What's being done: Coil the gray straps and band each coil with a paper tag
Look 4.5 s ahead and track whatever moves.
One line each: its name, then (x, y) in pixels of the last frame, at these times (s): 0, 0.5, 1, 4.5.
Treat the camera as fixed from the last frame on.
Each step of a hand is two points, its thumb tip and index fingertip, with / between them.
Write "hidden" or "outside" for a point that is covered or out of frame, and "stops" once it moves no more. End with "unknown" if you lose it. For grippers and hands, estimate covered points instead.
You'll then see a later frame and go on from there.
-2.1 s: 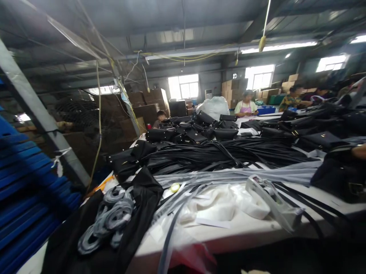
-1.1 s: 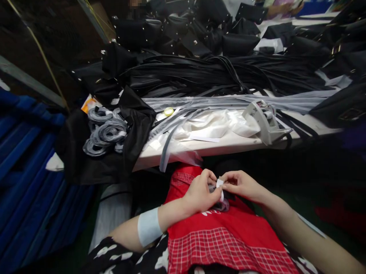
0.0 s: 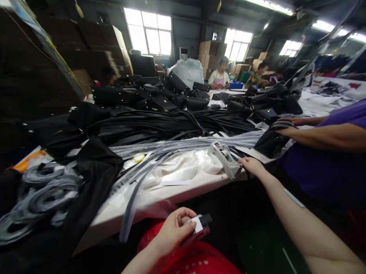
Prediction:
gray strap: (197, 227) (199, 217) (197, 203) hidden
white paper tag: (197, 224) (199, 217) (201, 201) hidden
left hand: (200, 223)/(196, 220) (203, 217)/(198, 211) (201, 204)/(198, 195) (217, 235)/(211, 240)
right hand: (239, 158)/(239, 162) (245, 171)/(245, 174) (210, 202)/(211, 208) (231, 225)/(224, 223)

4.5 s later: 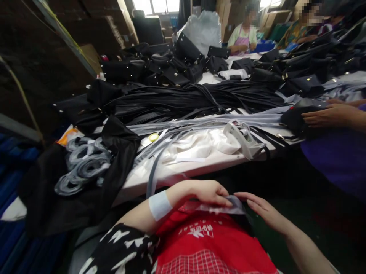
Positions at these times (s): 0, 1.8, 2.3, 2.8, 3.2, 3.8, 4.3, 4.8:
gray strap: (230, 204) hidden hidden (246, 176) (229, 163) (207, 112) (192, 132) (197, 152)

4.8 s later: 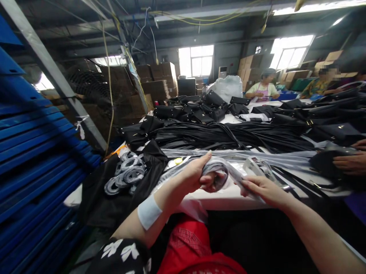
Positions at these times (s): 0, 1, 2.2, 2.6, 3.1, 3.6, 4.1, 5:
gray strap: (217, 172) (217, 202) (219, 250) (217, 246) (218, 249) (218, 250) (213, 248) (214, 247)
white paper tag: (209, 188) (209, 188) (209, 188) (204, 188) (204, 187) (203, 186) (208, 213) (217, 247)
right hand: (242, 182)/(239, 192) (233, 195)/(242, 210) (212, 190)/(210, 187) (211, 189)/(210, 190) (212, 188)/(211, 189) (211, 188)/(210, 190) (215, 212)/(221, 218) (221, 251)/(228, 260)

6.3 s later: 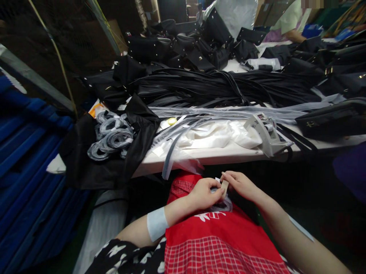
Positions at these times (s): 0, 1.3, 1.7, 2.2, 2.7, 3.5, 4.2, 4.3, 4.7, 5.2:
gray strap: (221, 201) (218, 199) (215, 194) (221, 185) (218, 177) (211, 181) (217, 199) (217, 199) (214, 200) (223, 201)
white paper tag: (224, 187) (218, 183) (221, 182) (226, 180) (226, 179) (225, 183) (223, 202) (223, 201) (219, 198) (223, 193)
left hand: (222, 190)/(223, 197) (217, 184)/(212, 182) (221, 189)/(222, 185) (229, 188)/(225, 179) (223, 169)/(218, 176) (214, 172)/(211, 178) (219, 178)/(219, 191) (220, 180)/(218, 192) (217, 181)/(212, 193) (219, 183)/(222, 182)
right hand: (222, 176)/(224, 185) (216, 185)/(219, 190) (226, 190)/(213, 181) (229, 174)/(227, 171) (231, 180)/(224, 178) (238, 196)/(231, 194) (231, 209)/(231, 216) (228, 208)/(230, 215) (223, 204)/(221, 207) (223, 185)/(224, 189)

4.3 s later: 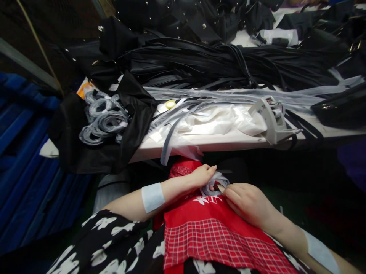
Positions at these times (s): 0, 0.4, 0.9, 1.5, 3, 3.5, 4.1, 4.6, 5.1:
gray strap: (215, 185) (212, 186) (222, 188) (224, 186) (225, 164) (235, 163) (240, 149) (236, 149) (231, 152)
white paper tag: (221, 188) (218, 184) (222, 180) (226, 177) (228, 165) (237, 167) (248, 153) (244, 153) (236, 155)
left hand: (220, 167)/(217, 179) (217, 168)/(211, 180) (218, 170)/(222, 169) (230, 182)/(222, 171) (233, 160)/(227, 158) (247, 163)/(238, 161) (254, 152)/(243, 146) (242, 151)/(239, 144) (234, 150)/(234, 148)
right hand: (227, 194)/(228, 201) (222, 190)/(219, 193) (222, 172)/(223, 176) (224, 176)/(224, 178) (291, 126)/(287, 130) (301, 136)/(297, 141) (281, 151)/(271, 156) (257, 159)/(250, 165) (243, 163)/(233, 164)

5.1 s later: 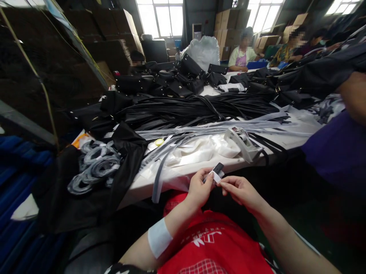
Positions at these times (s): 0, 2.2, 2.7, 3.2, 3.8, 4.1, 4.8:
gray strap: (214, 176) (90, 162) hidden hidden hidden hidden hidden
black fabric sheet: (91, 183) (91, 183) (102, 171) (100, 160) (104, 164) (90, 170) (89, 173)
pile of coiled gray straps: (94, 166) (94, 166) (99, 165) (97, 155) (99, 160) (94, 160) (99, 165)
left hand: (213, 174)/(215, 171) (56, 164)/(68, 163) (86, 189)/(82, 186) (82, 174)/(84, 172) (62, 179)/(58, 186) unknown

